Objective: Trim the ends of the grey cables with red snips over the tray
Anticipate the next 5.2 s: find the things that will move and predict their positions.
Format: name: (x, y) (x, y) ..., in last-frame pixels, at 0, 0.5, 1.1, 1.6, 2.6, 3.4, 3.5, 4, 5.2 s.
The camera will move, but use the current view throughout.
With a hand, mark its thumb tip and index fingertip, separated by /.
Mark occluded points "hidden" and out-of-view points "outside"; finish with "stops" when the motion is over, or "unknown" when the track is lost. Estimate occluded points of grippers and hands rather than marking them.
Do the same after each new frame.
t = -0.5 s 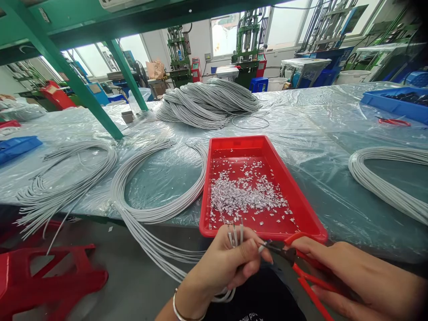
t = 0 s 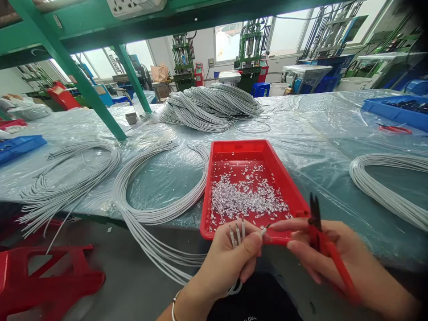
red-handled snips: (324, 243) (314, 231) (316, 247) (312, 243) hidden (317, 230) (316, 227) (297, 237) hidden
bunch of grey cables: (238, 237) (240, 235) (240, 242) (241, 236) (238, 233) (242, 230) (244, 230) (239, 231) (230, 233)
left hand: (264, 231)/(263, 246) (271, 229)/(264, 238) (275, 238)/(276, 241) (272, 230)/(273, 244) (265, 225)/(267, 238) (273, 222)/(267, 237) (274, 224)/(269, 244) (275, 223)/(265, 233) (256, 225)/(259, 224)
right hand: (281, 236)/(267, 229) (265, 232)/(269, 230) (272, 233)/(277, 240) (272, 229)/(273, 239) unknown

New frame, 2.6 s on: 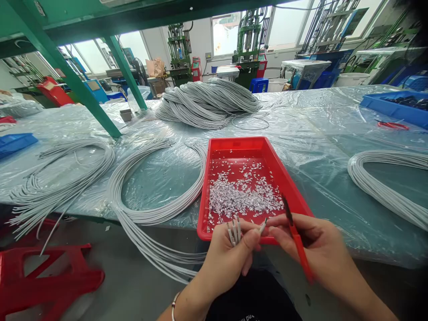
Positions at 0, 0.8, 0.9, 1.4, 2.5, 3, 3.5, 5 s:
red-handled snips: hidden (317, 230) (315, 227) (296, 238) hidden (297, 244) (304, 222) (296, 205)
bunch of grey cables: (235, 235) (240, 231) (242, 232) (237, 232) (227, 234) (229, 227) (228, 215) (243, 240)
left hand: (263, 227)/(265, 238) (271, 223)/(265, 238) (273, 225)/(267, 245) (273, 224)/(264, 233) (254, 225)/(257, 224) (256, 219)/(261, 219) (254, 206)/(256, 207) (272, 249)/(259, 248)

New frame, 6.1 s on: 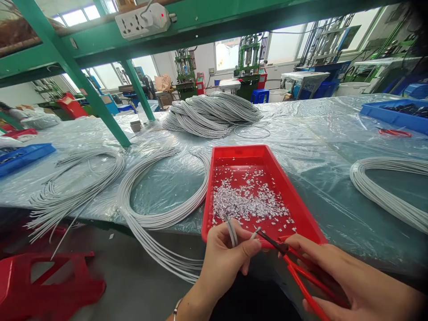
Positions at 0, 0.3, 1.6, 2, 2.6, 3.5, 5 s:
red-handled snips: (297, 265) (294, 267) hidden (283, 202) (273, 229) (275, 231) hidden
bunch of grey cables: (232, 235) (232, 236) (230, 245) (221, 231) (217, 218) (219, 218) (236, 231)
left hand: (264, 238)/(249, 242) (265, 244)/(252, 247) (257, 228)/(262, 235) (246, 219)/(249, 218) (242, 206)/(245, 209) (243, 208)/(246, 210) (245, 232)/(248, 237)
right hand: (292, 286)/(271, 244) (300, 280)/(270, 244) unknown

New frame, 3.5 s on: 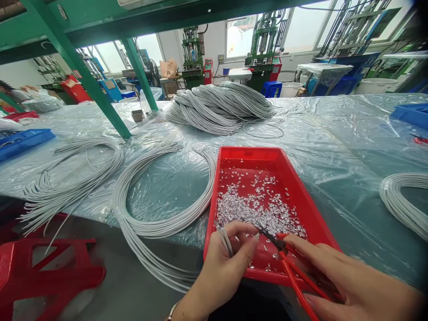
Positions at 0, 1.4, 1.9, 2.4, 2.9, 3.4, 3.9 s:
red-handled snips: (292, 260) hidden (323, 307) (337, 305) (359, 301) (363, 313) (352, 310)
bunch of grey cables: (226, 243) (250, 271) (248, 284) (241, 290) (261, 291) (251, 286) (248, 278)
left hand: (259, 237)/(259, 234) (266, 283)/(263, 276) (289, 291)/(290, 283) (287, 301)/(287, 301) (299, 308)/(294, 309) (308, 298)/(293, 291) (299, 294)/(291, 305)

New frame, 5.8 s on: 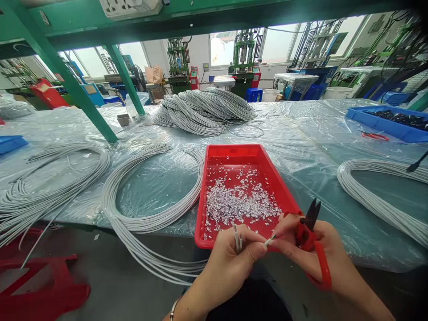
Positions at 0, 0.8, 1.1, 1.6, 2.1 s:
red-handled snips: (310, 239) (280, 231) (274, 229) (282, 240) hidden
bunch of grey cables: (239, 242) (222, 225) (220, 220) (222, 226) (226, 228)
left hand: (277, 240)/(269, 256) (244, 210)/(247, 212) (244, 209)/(245, 212) (249, 216)/(251, 218) (254, 217)/(251, 218)

